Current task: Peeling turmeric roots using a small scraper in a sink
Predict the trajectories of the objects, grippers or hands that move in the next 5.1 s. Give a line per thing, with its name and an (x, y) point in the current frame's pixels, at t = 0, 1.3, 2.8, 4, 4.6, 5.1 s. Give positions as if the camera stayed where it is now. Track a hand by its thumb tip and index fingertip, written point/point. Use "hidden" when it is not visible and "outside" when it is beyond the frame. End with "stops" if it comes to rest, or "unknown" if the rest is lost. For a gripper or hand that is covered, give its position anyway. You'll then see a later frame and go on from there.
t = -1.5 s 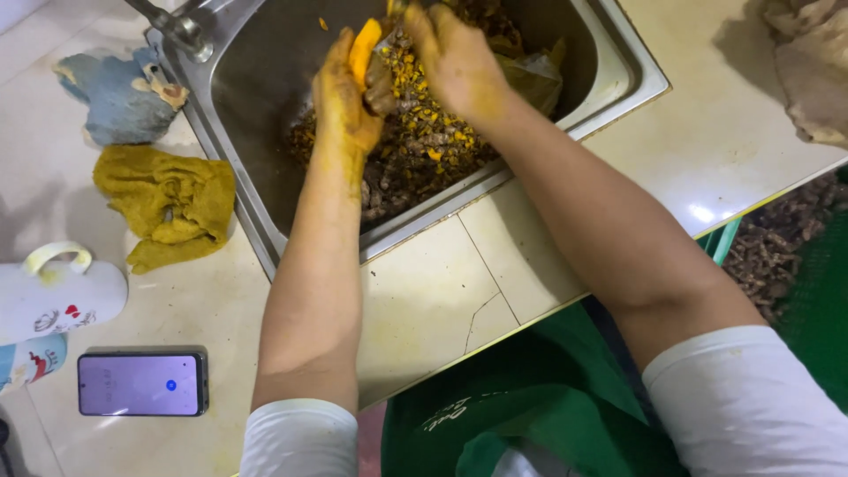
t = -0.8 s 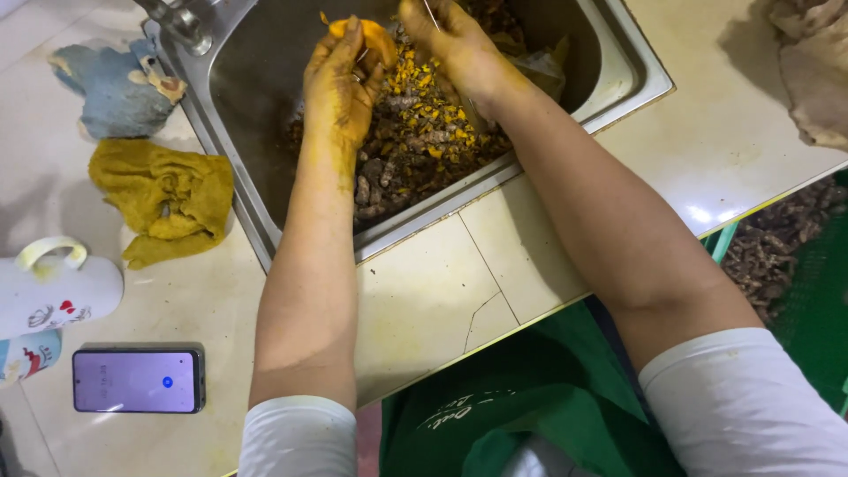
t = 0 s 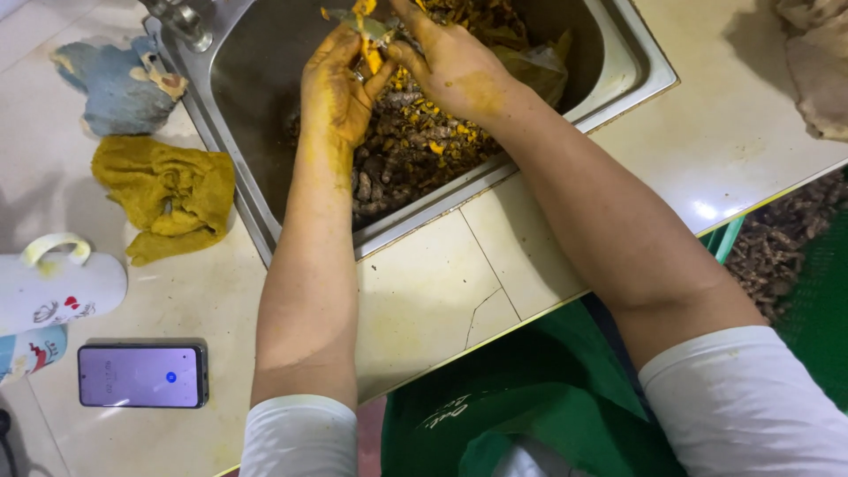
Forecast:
small metal knife: (372, 28) (383, 11) (413, 37) (367, 13) (405, 27) hidden
long peeled turmeric root: (368, 40) (374, 28) (378, 25) (359, 52) (360, 43) (449, 37)
left hand: (357, 35)/(357, 20) (390, 49)/(385, 7) (374, 41)/(369, 5) (357, 30)/(363, 34) (358, 28)/(379, 24) (466, 23)/(461, 42)
right hand: (392, 46)/outside (399, 28)/(386, 2) (403, 9)/(394, 29) (389, 36)/outside (401, 12)/(389, 17) (441, 71)/(445, 70)

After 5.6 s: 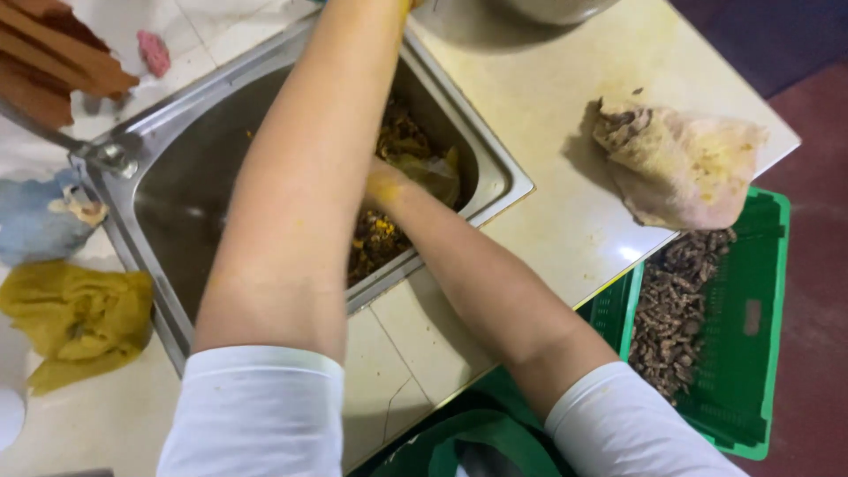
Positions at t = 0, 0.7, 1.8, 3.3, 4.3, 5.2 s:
small metal knife: hidden hidden (295, 145) (283, 170) (259, 201) (312, 143)
small knobby turmeric root: hidden hidden (253, 190) (258, 174) (262, 179) (295, 153)
right hand: (347, 185)/(346, 172) (344, 176)/(360, 158) (303, 167)/(310, 150) (292, 191)/(312, 204) (279, 214)/(309, 214) (299, 154)/(331, 168)

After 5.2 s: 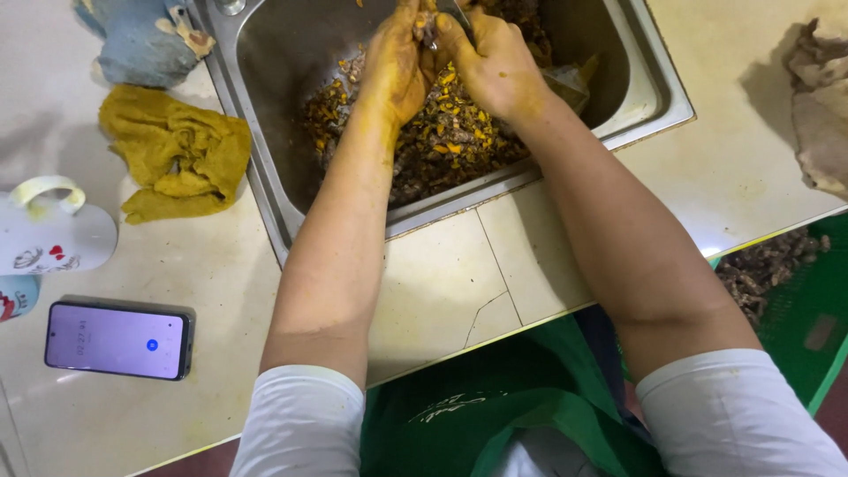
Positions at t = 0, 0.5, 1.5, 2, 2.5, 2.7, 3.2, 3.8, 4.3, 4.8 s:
small metal knife: (454, 13) (460, 27) (400, 34) (433, 24) (449, 34) (441, 18) (434, 39) (428, 52) (471, 9) (424, 7)
small knobby turmeric root: (424, 27) (426, 22) (403, 16) (405, 22) (410, 22) (411, 22) (422, 17) (420, 21) (452, 13) (394, 28)
left hand: outside/(431, 0) outside/(444, 1) outside outside unknown
right hand: (439, 22)/(462, 52) (423, 40)/(438, 21) (408, 65)/(432, 59) (422, 43)/(444, 54) (435, 42)/(455, 61) (429, 34)/(452, 59) (440, 83)/(460, 75) (438, 95)/(447, 89) (444, 16)/(448, 59) (434, 23)/(448, 74)

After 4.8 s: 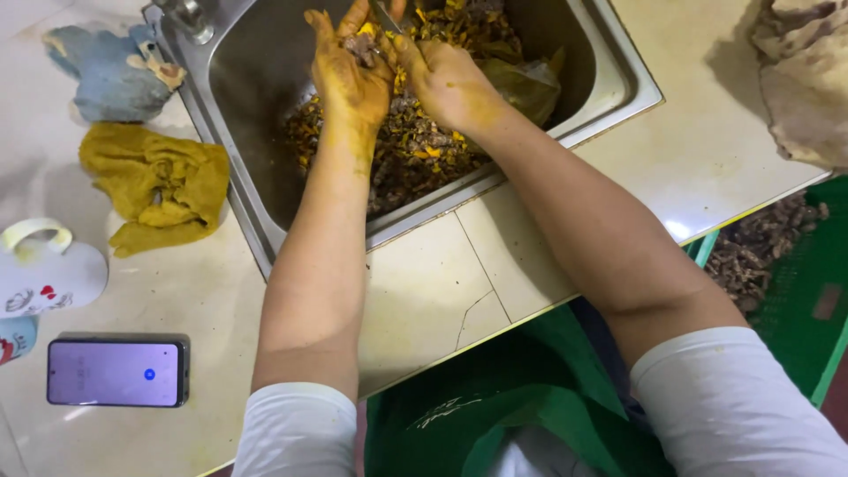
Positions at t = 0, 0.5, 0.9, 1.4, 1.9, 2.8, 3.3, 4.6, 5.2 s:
small metal knife: (387, 21) (384, 36) (373, 66) (363, 66) (373, 36) (393, 13) (359, 37) (372, 21) (368, 41)
small knobby turmeric root: (363, 44) (367, 46) (362, 42) (363, 48) (364, 52) (392, 36) (370, 26) (383, 22) (368, 23)
left hand: (310, 11)/(369, 1) (308, 13)/outside (307, 19)/(371, 6) (294, 10)/outside (335, 11)/outside (384, 17)/(390, 23) (369, 9)/(377, 9) (377, 8)/(392, 19) (354, 4)/(380, 14)
right hand: (397, 36)/(418, 84) (385, 65)/(407, 98) (381, 86)/(404, 106) (363, 81)/(393, 112) (392, 38)/(414, 65) (402, 21)/(396, 27) (387, 57)/(398, 7) (389, 41)/(394, 0) (389, 51)/(393, 1)

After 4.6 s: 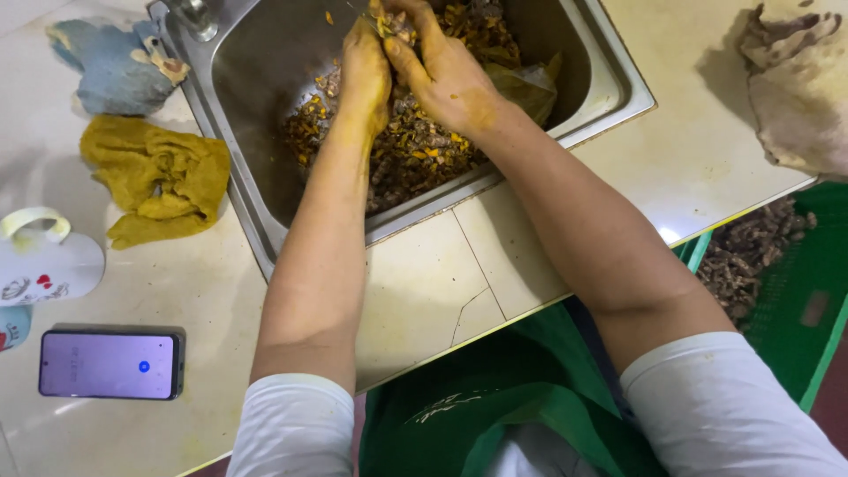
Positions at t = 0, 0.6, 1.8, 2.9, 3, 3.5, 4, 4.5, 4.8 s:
small metal knife: (375, 21) (371, 41) (371, 42) (357, 34) (360, 31) (368, 42) (358, 54) (363, 38) (372, 27)
small knobby turmeric root: (386, 24) (370, 24) (356, 14) (350, 18) (360, 20) (339, 33) (340, 29) (349, 43) (347, 51)
left hand: (379, 10)/(394, 21) (357, 5)/(383, 15) (342, 4)/(367, 9) (341, 8)/(349, 10) (347, 12)/(355, 22) outside/(344, 19) outside/(341, 3) (336, 17)/outside (289, 30)/(349, 9)
right hand: (392, 41)/(397, 2) (392, 51)/(396, 3) (389, 49)/(386, 8) (380, 50)/(369, 12) (383, 50)/(371, 6) (380, 53)/(377, 10) (380, 69)/(371, 22) (380, 55)/(394, 53) (386, 50)/(398, 65)

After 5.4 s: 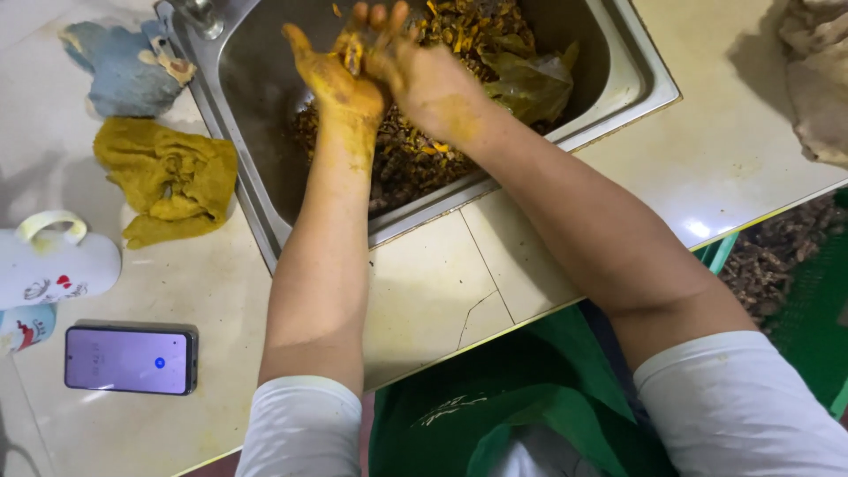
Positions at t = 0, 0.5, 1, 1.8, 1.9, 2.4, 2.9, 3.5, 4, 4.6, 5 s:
small metal knife: (376, 42) (380, 41) (373, 67) (355, 95) (356, 86) (373, 69) (445, 1) (436, 5) (456, 4) (437, 12) (404, 21)
small knobby turmeric root: (352, 52) (363, 54) (348, 58) (337, 63) (336, 56) (340, 44) (408, 24) (407, 40) (428, 34) (417, 34) (380, 37)
left hand: (285, 31)/(361, 12) (283, 25)/(370, 16) (254, 19)/(368, 30) (242, 29)/(353, 27) (235, 28)/(350, 22) (254, 16)/(335, 12) (399, 16)/(399, 10) (398, 27)/(410, 10) (427, 60)/(428, 10) (418, 34)/(415, 21) (375, 25)/(386, 13)
right hand: (373, 63)/(392, 78) (385, 69)/(404, 71) (379, 86)/(404, 93) (401, 118)/(395, 116) (392, 105)/(390, 107) (377, 87)/(396, 98) (413, 26)/(420, 17) (406, 38)/(408, 21) (423, 26)/(434, 9) (428, 47)/(421, 7) (405, 43)/outside

